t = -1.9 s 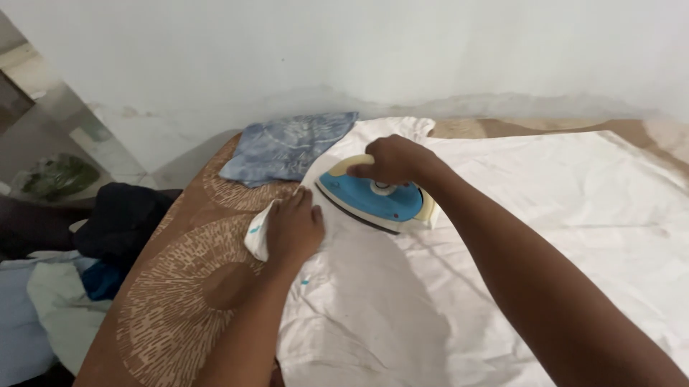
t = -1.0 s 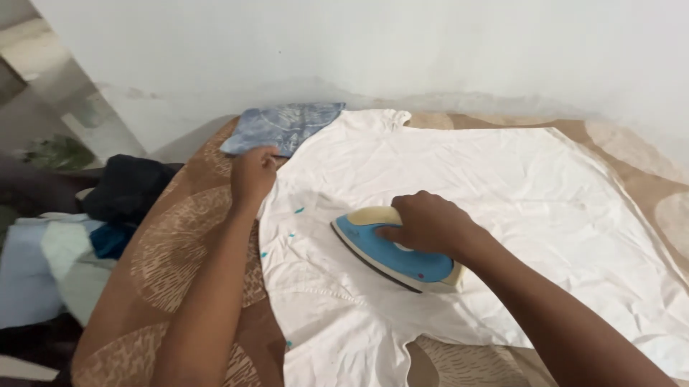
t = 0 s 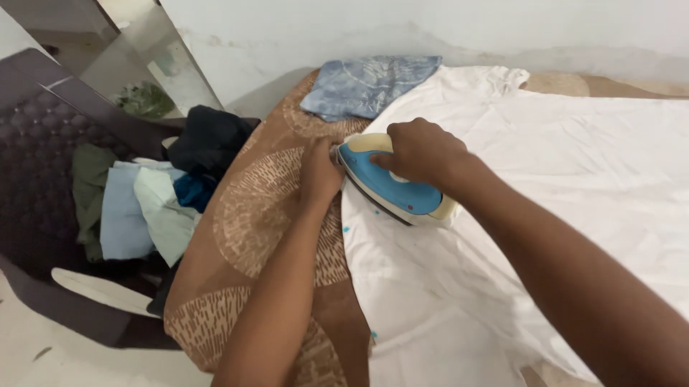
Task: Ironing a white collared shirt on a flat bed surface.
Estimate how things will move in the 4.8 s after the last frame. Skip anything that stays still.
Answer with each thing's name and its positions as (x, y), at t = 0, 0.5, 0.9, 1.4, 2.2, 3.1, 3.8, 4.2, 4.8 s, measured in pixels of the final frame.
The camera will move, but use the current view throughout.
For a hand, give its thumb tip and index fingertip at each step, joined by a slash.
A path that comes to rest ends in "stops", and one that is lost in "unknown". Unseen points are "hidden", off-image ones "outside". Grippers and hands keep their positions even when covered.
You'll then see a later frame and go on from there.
blue and cream iron: (394, 183) (508, 303) (407, 225) (501, 317) (390, 221) (395, 324) (499, 355) (453, 343) (452, 360)
white collared shirt: (527, 210) (566, 218) (550, 210) (568, 214) (549, 208) (549, 218) (561, 219) (556, 210) (550, 211)
left hand: (343, 159)/(341, 141) (341, 158)/(354, 141) (352, 156)/(366, 152) (349, 163)/(366, 159) (356, 167)/(365, 157) (371, 189)/(371, 165) (367, 188)/(359, 171) (345, 193)/(326, 196) (343, 184)/(329, 192)
right hand: (374, 162)/(397, 150) (476, 283)/(507, 269) (387, 207)/(412, 190) (476, 305)/(490, 276) (372, 214)/(390, 194) (387, 320)/(394, 286) (476, 342)/(496, 317) (432, 330)/(453, 303) (435, 351)/(455, 319)

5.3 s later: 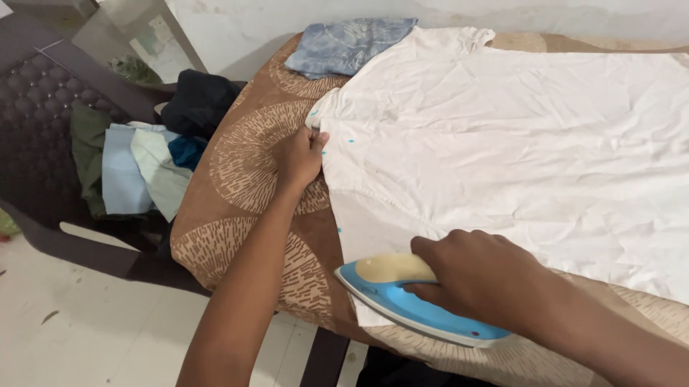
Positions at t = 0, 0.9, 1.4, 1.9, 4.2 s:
blue and cream iron: (420, 301) (500, 332) (568, 255) (424, 242) outside
white collared shirt: (511, 156) (527, 156) (526, 148) (529, 150) (499, 165)
left hand: (327, 135)/(316, 143) (350, 176)/(343, 154) (428, 317)/(428, 309) (445, 348)/(451, 329) outside
right hand: (404, 290)/(421, 265) (485, 323)/(493, 290) (547, 241)/(588, 233) (401, 230)/(430, 211) outside

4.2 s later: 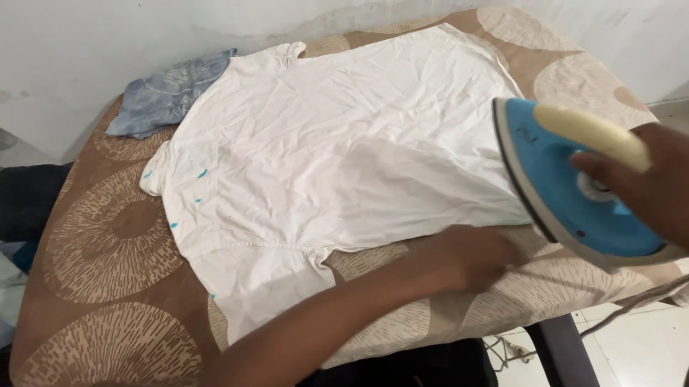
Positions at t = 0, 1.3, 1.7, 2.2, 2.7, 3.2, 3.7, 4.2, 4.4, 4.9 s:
blue and cream iron: (581, 183) (576, 141) (585, 139) (382, 133) (377, 70) (418, 99) (399, 51) (432, 58) (465, 75) (431, 37)
left hand: (499, 264)/(509, 255) (329, 157)/(318, 165) (314, 140)/(303, 119) (309, 138)/(298, 117) (313, 135)/(298, 107) (311, 135)/(298, 117) (359, 109)/(351, 87) (373, 117)/(356, 87) (371, 117)/(356, 88) (365, 112)/(365, 92)
right hand: (571, 162)/(599, 168) (573, 108)/(588, 78) (574, 103)/(585, 81) (366, 101)/(374, 76) (368, 38)/(367, 18) (401, 71)/(397, 46) (389, 21)/(390, 2) (414, 36)/(416, 14) (447, 51)/(447, 28) (422, 10)/outside

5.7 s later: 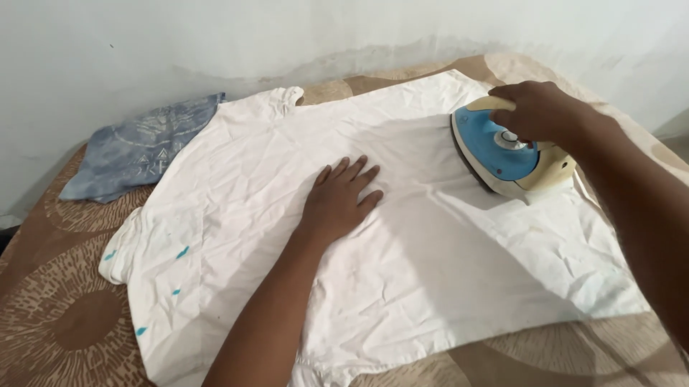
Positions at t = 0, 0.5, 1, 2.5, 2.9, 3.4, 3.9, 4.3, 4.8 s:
blue and cream iron: (508, 147) (473, 90) (546, 142) (516, 100) (528, 106) (650, 257) (448, 208) (291, 134) (358, 162)
left hand: (379, 195)/(375, 167) (378, 187)/(373, 162) (377, 193)/(373, 165) (377, 185)/(372, 158) (378, 183)/(373, 157) (378, 182)/(370, 156) (294, 180)/(288, 164) (275, 175)/(262, 154) (290, 173)/(272, 151)
right hand: (493, 119)/(494, 95) (464, 63)/(467, 45) (529, 114)/(526, 88) (509, 72)/(514, 50) (519, 81)/(523, 57) (634, 217)/(642, 178) (433, 185)/(431, 143) (268, 112)/(263, 88) (328, 138)/(322, 109)

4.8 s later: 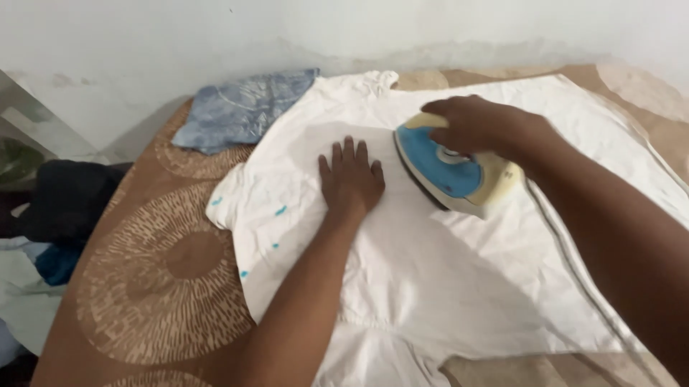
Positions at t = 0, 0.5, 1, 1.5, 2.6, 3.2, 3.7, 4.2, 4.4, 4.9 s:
blue and cream iron: (454, 164) (428, 142) (427, 120) (510, 187) (545, 191) (490, 107) (578, 180) (529, 103) (521, 97) (625, 182)
left hand: (376, 164)/(360, 141) (404, 184)/(390, 152) (409, 181)/(390, 146) (406, 183)/(393, 154) (415, 196)/(406, 161) (415, 190)/(406, 157) (426, 174)/(410, 163) (484, 187)/(479, 159) (486, 187)/(478, 157) (492, 197)/(480, 161)
right hand: (432, 136)/(426, 108) (417, 115)/(417, 88) (415, 94)/(418, 71) (499, 156)/(496, 126) (532, 159)/(530, 128) (484, 83)/(486, 63) (568, 149)/(566, 121) (521, 78)/(526, 56) (513, 74)/(517, 56) (607, 151)/(607, 120)

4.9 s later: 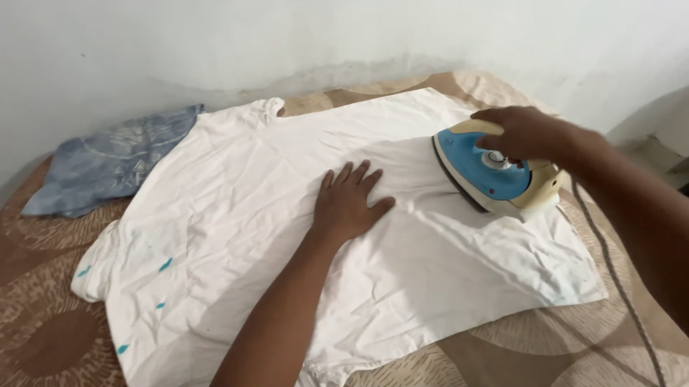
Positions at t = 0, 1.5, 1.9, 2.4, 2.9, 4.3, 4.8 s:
blue and cream iron: (495, 169) (500, 260) (456, 166) (449, 110) (550, 214) (624, 270) (493, 141)
left hand: (393, 203)/(378, 171) (380, 209)/(370, 180) (392, 221)/(391, 186) (395, 216)/(394, 183) (399, 223)/(395, 187) (392, 219)/(388, 188) (391, 216)/(384, 185)
right hand: (474, 145)/(471, 118) (472, 224)/(472, 189) (444, 138)/(451, 112) (436, 86)/(439, 67) (533, 183)/(535, 154) (599, 236)/(599, 199) (479, 118)/(480, 95)

